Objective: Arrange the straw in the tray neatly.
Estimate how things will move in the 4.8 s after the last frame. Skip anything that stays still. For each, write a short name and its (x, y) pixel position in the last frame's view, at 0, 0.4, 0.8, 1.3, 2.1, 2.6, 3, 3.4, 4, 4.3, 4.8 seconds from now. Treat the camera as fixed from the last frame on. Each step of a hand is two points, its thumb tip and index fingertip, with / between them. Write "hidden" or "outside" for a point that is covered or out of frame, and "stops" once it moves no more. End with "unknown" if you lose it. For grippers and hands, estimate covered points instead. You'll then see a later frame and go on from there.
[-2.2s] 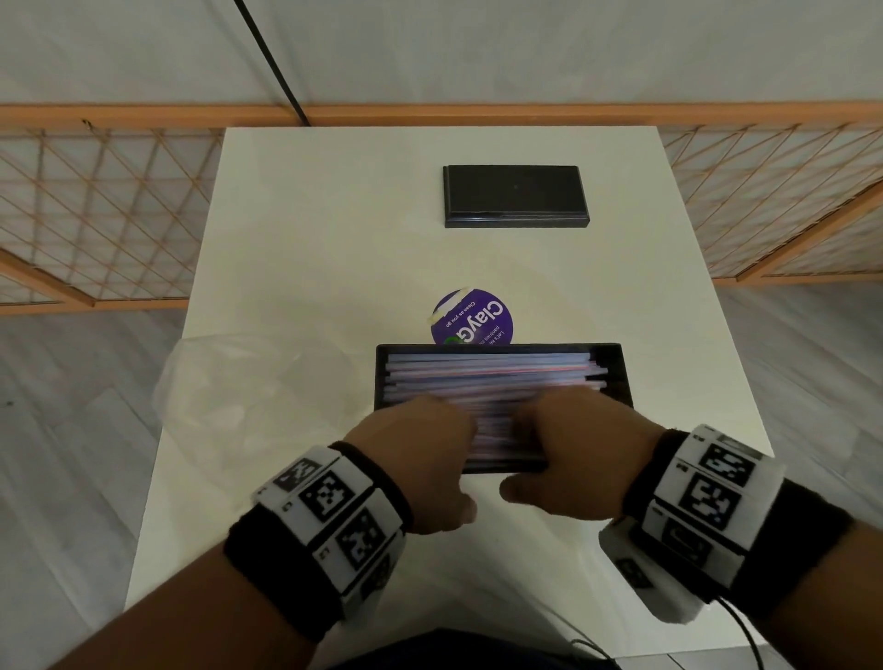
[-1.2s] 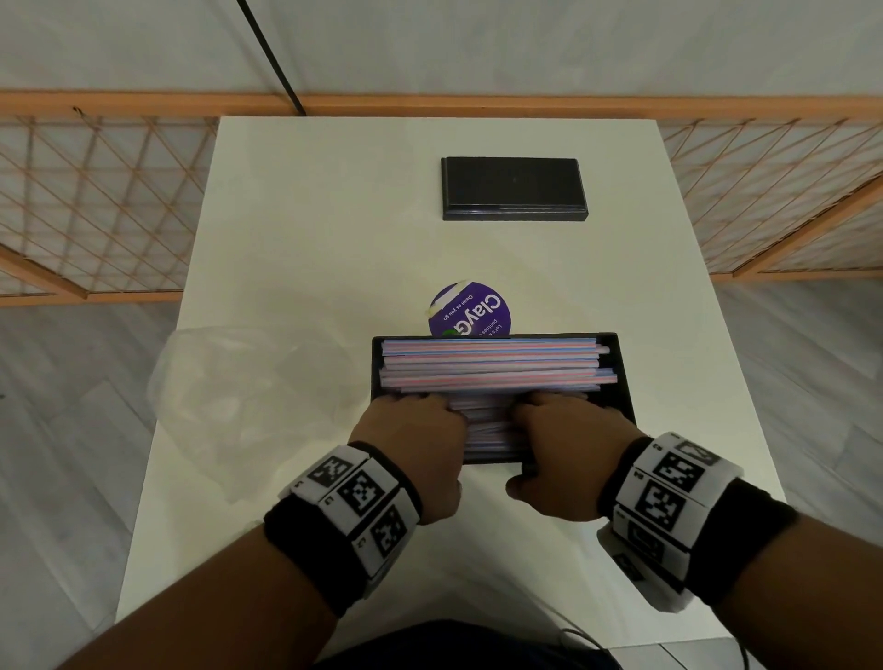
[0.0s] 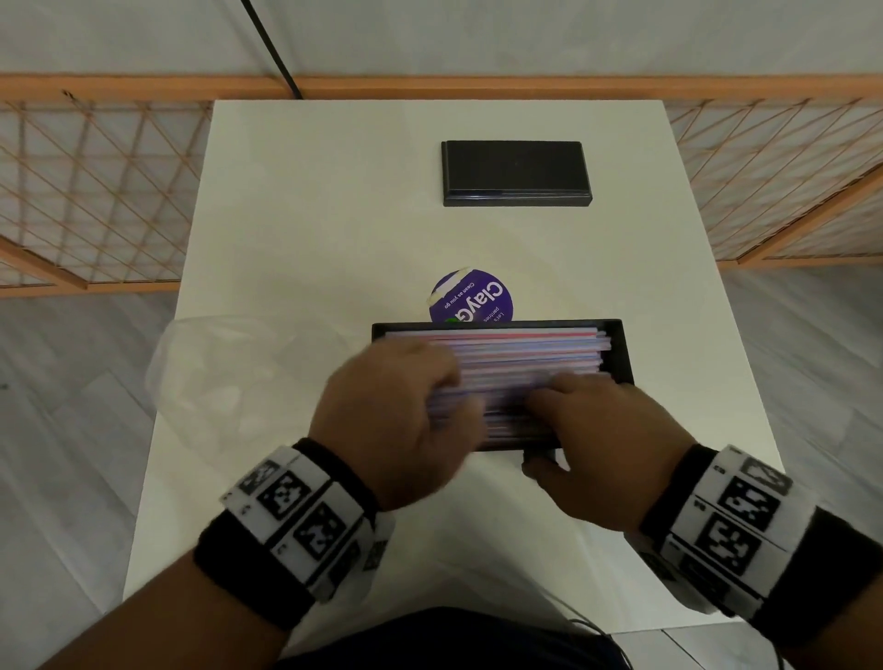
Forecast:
black rectangular tray: (502, 384) (502, 384) (502, 384) (505, 386) (502, 386) (500, 387) (506, 389) (510, 388) (524, 333) (514, 294) (496, 353)
bunch of pink and blue straws: (499, 376) (504, 375) (494, 382) (496, 381) (506, 365) (489, 381) (491, 385) (497, 388) (523, 330) (509, 300) (489, 349)
left hand: (475, 388)/(455, 390) (432, 340)/(452, 316) (361, 318)/(394, 298) (371, 333)/(407, 309) (377, 334)/(402, 306) (363, 332)/(386, 300) (386, 334)/(403, 308) (379, 337)/(399, 303) (387, 261)/(426, 285) (359, 246)/(423, 273) (363, 270)/(409, 304)
right hand: (524, 464)/(529, 430) (492, 479)/(489, 430) (494, 481)/(501, 449) (486, 483)/(497, 438) (444, 481)/(458, 444) (472, 460)/(492, 427) (467, 468)/(494, 380) (431, 472)/(450, 364) (680, 295)/(687, 337) (666, 254)/(676, 287) (607, 336)/(604, 366)

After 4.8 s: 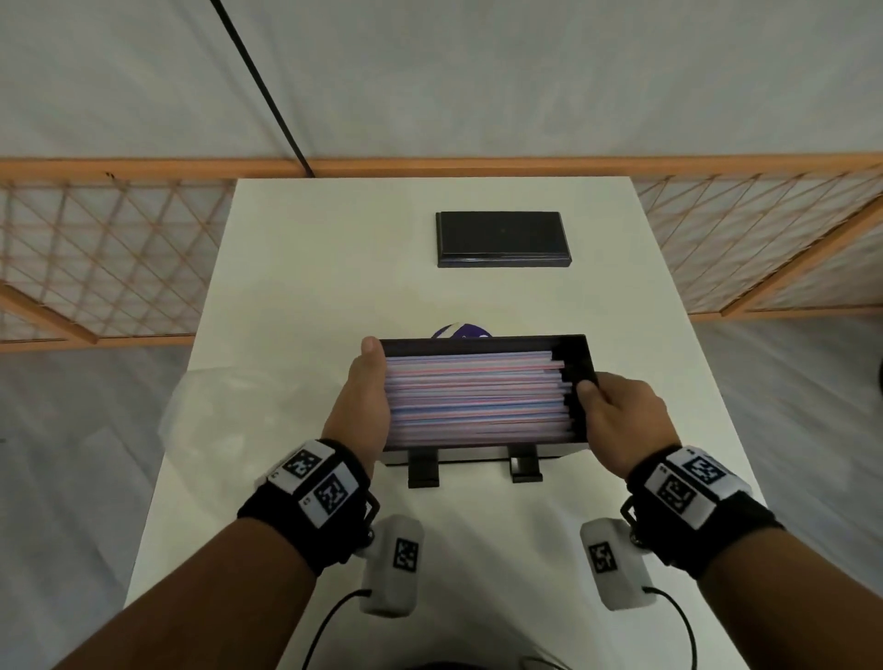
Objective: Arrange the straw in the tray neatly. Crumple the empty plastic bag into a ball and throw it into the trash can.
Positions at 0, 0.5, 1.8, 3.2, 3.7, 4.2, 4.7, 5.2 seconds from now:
black rectangular tray: (483, 399) (479, 369) (491, 397) stops
bunch of pink and blue straws: (477, 397) (474, 369) (480, 397) stops
clear plastic bag: (251, 431) (251, 431) (251, 431) (271, 407) (316, 239) (493, 262) (478, 288) (363, 399)
left hand: (364, 326)/(404, 355) (353, 329)/(411, 352) (350, 299)/(388, 333) (345, 472)/(318, 407) (329, 263)/(305, 257) (466, 340)/(501, 312) (473, 352)/(465, 324) (441, 421)/(401, 334)
right hand: (584, 383)/(584, 411) (600, 326)/(612, 364) (500, 369)/(509, 382) (549, 284)/(545, 296) (626, 197)/(616, 172) (472, 261)/(475, 291) (464, 255)/(474, 268) (375, 335)/(383, 392)

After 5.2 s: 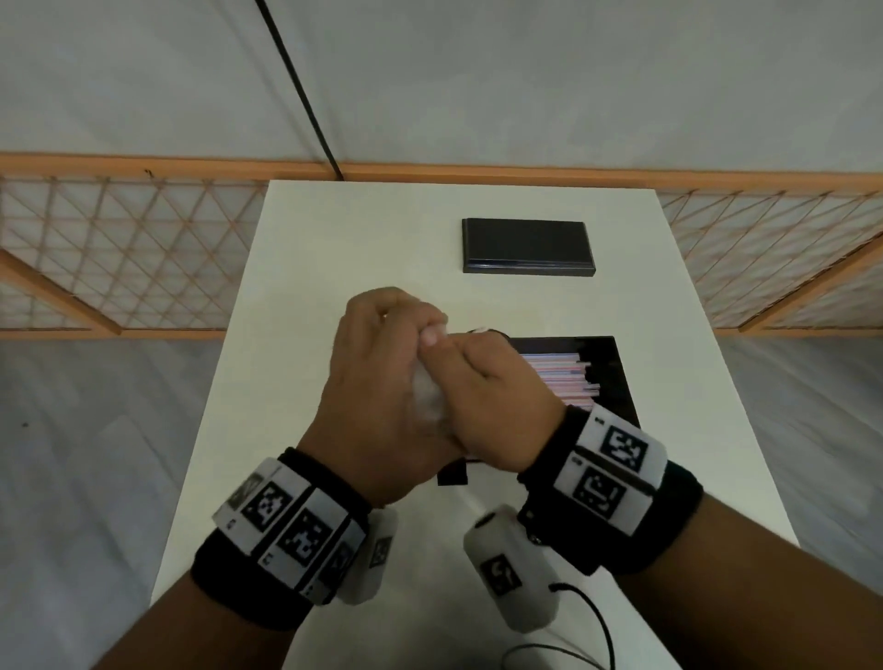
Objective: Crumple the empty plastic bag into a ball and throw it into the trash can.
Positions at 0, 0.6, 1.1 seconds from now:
clear plastic bag: (428, 391) (274, 427) (303, 502)
left hand: (483, 420)/(445, 334) (363, 462)/(362, 335) (368, 505)/(355, 491)
right hand: (421, 333)/(428, 389) (303, 416)/(314, 441) (448, 566)/(432, 562)

